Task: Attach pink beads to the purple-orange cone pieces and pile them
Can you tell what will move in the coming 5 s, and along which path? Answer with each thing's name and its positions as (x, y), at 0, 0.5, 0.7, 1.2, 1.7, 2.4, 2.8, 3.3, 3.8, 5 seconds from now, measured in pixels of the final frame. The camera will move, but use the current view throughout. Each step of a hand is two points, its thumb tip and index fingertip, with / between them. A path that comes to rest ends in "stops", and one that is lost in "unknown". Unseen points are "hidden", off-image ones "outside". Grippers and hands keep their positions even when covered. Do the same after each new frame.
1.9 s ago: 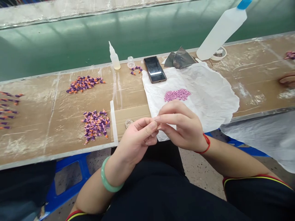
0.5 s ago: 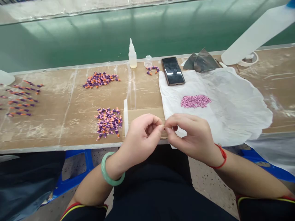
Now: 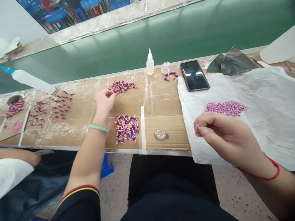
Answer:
purple-orange cone piece: hidden hidden (116, 92) (134, 112) (139, 128) (140, 137) (148, 143) (156, 148) (158, 149) (116, 136)
pink bead: (196, 129) (198, 129) (199, 129) (179, 136) (166, 133) (161, 137) (158, 140) (161, 148) (161, 149) hidden
left hand: (115, 96)/(116, 96) (117, 94)/(116, 94) (115, 95)/(116, 94) (136, 115)/(133, 114) (142, 130)/(140, 127) (144, 140)/(139, 138) (150, 146)/(148, 145) (157, 152)/(154, 150) (162, 154)/(155, 150) (118, 137)/(117, 137)
right hand: (200, 126)/(201, 135) (200, 128)/(203, 135) (200, 128)/(203, 136) (181, 135)/(186, 143) (169, 133)/(174, 138) (160, 132)/(171, 135) (157, 141)/(164, 145) (163, 151)/(167, 155) (167, 151)/(170, 159) (189, 147)/(185, 150)

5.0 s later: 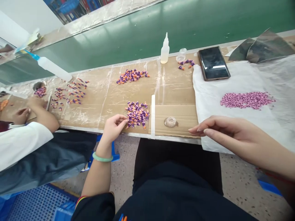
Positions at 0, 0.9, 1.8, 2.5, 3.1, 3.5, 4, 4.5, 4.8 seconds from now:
pile of beaded purple-orange cones: (137, 114) (139, 114) (97, 98) (102, 79) (114, 49) (122, 38) (127, 25) stops
left hand: (129, 121)/(127, 121) (154, 131)/(131, 103) (116, 103)/(96, 92) (119, 86)/(109, 79) (127, 62)/(119, 55) (132, 44)/(123, 39) (130, 63)/(129, 60) (136, 59)/(135, 56) (141, 53)/(141, 51)
right hand: (201, 129)/(195, 134) (149, 121)/(135, 101) (99, 99)/(98, 96) (123, 85)/(122, 83) (127, 81)/(126, 81) (127, 81)/(126, 81) (165, 59)/(161, 54) (196, 65)/(191, 63) (195, 67)/(190, 67)

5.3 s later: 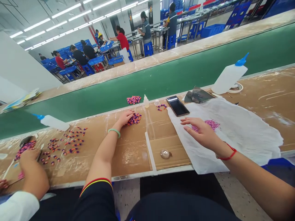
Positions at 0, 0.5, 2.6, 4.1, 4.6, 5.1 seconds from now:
pile of purple-orange cones: (134, 119) (137, 122) (130, 132) (128, 134) stops
left hand: (135, 115)/(135, 112) (144, 117)/(145, 115) (127, 145)/(129, 148) unknown
right hand: (184, 127)/(181, 126) (204, 141)/(199, 138) (234, 142)/(225, 141) (227, 126)/(226, 127) (224, 127)/(226, 129) (220, 127)/(222, 131)

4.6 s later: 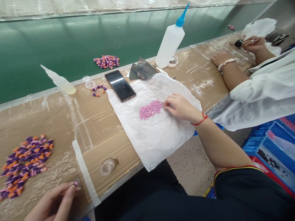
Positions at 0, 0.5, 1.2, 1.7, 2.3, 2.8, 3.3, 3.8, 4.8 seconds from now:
purple-orange cone piece: hidden (74, 201) hidden hidden hidden hidden hidden outside (81, 209)
pink bead: hidden (162, 113) hidden hidden hidden outside outside outside hidden
right hand: (165, 108)/(167, 110) (163, 113)/(165, 117) (135, 186)/(137, 199) (121, 215)/(140, 218) outside outside outside outside (109, 168)/(117, 170)

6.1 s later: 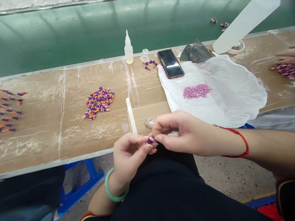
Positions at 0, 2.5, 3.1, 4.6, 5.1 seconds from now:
purple-orange cone piece: (150, 141) (118, 128) stops
purple-orange cone piece: hidden (89, 109) (141, 138) (187, 128) (189, 126)
pink bead: hidden hidden hidden (199, 112) (192, 124)
left hand: (154, 145)/(148, 142) (92, 109)/(90, 110) (140, 132)/(136, 138) (185, 126)/(187, 131) (190, 124)/(191, 130)
right hand: (157, 141)/(161, 145) (218, 100)/(210, 105) (202, 98)/(199, 98) (202, 109)/(205, 114) (200, 121)/(196, 128)

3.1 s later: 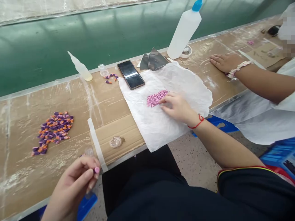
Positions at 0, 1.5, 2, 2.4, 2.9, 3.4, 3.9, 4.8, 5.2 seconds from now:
purple-orange cone piece: (96, 170) (143, 146) (143, 145) (141, 149) (125, 157) (110, 160) (107, 161) (93, 174) (93, 176)
pink bead: hidden (155, 125) (145, 143) (143, 146) (137, 149) hidden hidden (98, 170) (96, 174)
left hand: (92, 166)/(92, 172) (141, 145)/(144, 149) (143, 144)/(145, 150) (141, 147)/(142, 153) (125, 154)/(127, 157) (113, 162)/(113, 161) (111, 163)/(110, 161) (97, 178)/(91, 174) (96, 181)/(92, 176)
right hand: (162, 106)/(161, 106) (157, 121)/(159, 127) (151, 138)/(149, 147) (147, 145)/(151, 150) (142, 146)/(145, 154) (120, 140)/(121, 142) (116, 141)/(118, 143) (98, 174)/(101, 175) (95, 179)/(102, 181)

